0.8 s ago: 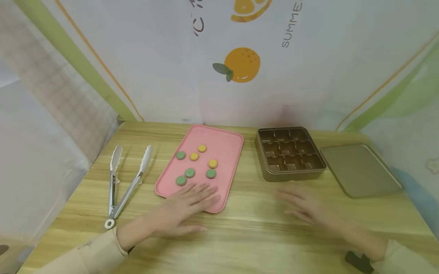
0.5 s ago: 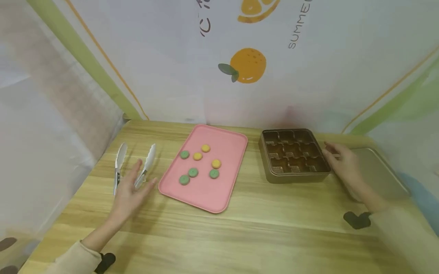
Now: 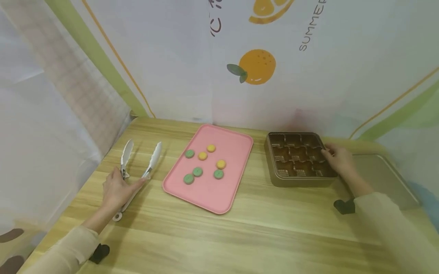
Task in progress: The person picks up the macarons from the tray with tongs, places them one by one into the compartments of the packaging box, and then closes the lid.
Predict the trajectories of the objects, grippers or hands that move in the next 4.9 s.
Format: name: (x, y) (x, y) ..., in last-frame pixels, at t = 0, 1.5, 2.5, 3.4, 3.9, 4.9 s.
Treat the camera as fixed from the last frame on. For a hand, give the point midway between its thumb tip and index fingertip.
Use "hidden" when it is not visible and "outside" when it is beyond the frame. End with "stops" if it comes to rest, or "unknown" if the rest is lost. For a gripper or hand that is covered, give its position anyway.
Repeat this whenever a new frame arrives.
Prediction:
metal tongs with white tips: (134, 180) (148, 193) (151, 196) (152, 195) (158, 187) (239, 167)
green macaron: (189, 179) (189, 179) (189, 179) (188, 178) (195, 167) (270, 157)
left hand: (132, 177) (151, 190) (156, 194) (157, 194) (163, 185) (240, 167)

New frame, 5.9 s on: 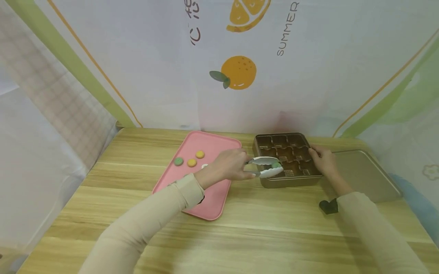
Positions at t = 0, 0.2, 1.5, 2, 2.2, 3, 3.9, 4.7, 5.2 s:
metal tongs with white tips: (248, 167) (250, 167) (222, 180) (172, 194) (170, 196) (172, 196) (175, 194) (186, 185) (228, 169)
green macaron: (276, 164) (276, 166) hidden (273, 175) stops
green macaron: (208, 179) (208, 179) (208, 179) (208, 179) (208, 179) (208, 179) (209, 181) (223, 166) (262, 156)
left hand: (249, 171) (249, 173) (226, 180) (177, 194) (173, 198) (176, 196) (179, 196) (193, 184) (232, 170)

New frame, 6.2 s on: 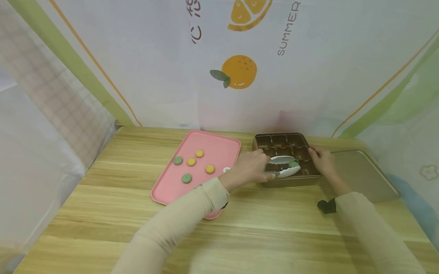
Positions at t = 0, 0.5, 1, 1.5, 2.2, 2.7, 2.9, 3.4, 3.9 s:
metal tongs with white tips: (267, 167) (268, 167) (258, 171) (211, 181) (157, 193) (150, 198) (150, 197) (151, 196) (153, 194)
green macaron: (294, 164) (291, 167) (289, 169) stops
left hand: (266, 173) (267, 174) (260, 172) (217, 180) (163, 190) (156, 193) (156, 193) (156, 193) (159, 190)

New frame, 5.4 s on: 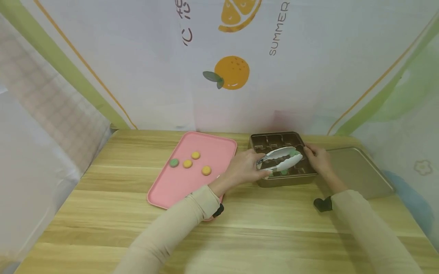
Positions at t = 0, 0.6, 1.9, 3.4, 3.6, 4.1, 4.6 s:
metal tongs with white tips: (263, 165) (273, 167) (276, 167) (168, 182) (155, 183) (142, 183) (143, 182)
green macaron: (295, 153) (300, 160) hidden (300, 171) stops
left hand: (265, 164) (275, 168) (276, 173) (174, 177) (159, 180) (145, 181) (148, 181)

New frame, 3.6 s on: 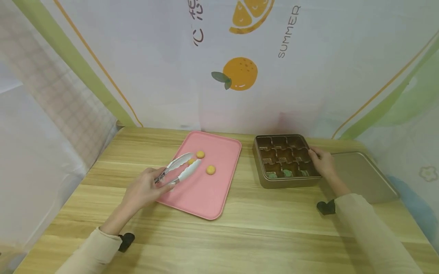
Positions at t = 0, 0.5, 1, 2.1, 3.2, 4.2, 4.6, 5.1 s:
metal tongs with white tips: (161, 180) (148, 180) (149, 179) (151, 175) (153, 175) (222, 161) (235, 160) (245, 159)
green macaron: (179, 161) (179, 161) (179, 161) (179, 161) (184, 154) (253, 145) (264, 147) (270, 150)
left hand: (165, 177) (151, 178) (154, 178) (155, 174) (158, 171) (226, 162) (237, 164) (246, 162)

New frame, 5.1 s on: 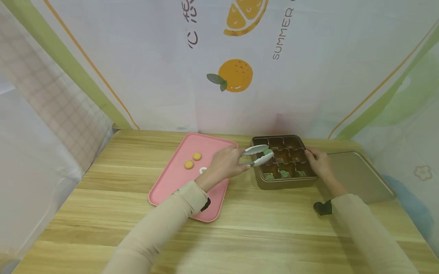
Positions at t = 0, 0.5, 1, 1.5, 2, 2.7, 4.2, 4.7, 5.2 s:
metal tongs with white tips: (241, 160) (244, 159) (244, 160) (239, 162) (202, 176) (158, 184) (158, 179) (162, 175) (193, 167)
green macaron: (267, 151) (267, 154) (264, 161) stops
yellow macaron: (189, 164) (189, 164) (189, 164) (189, 164) (189, 164) (189, 164) (189, 164) (194, 157) (226, 151)
left hand: (243, 164) (243, 166) (244, 167) (241, 166) (208, 179) (161, 181) (162, 178) (165, 174) (199, 166)

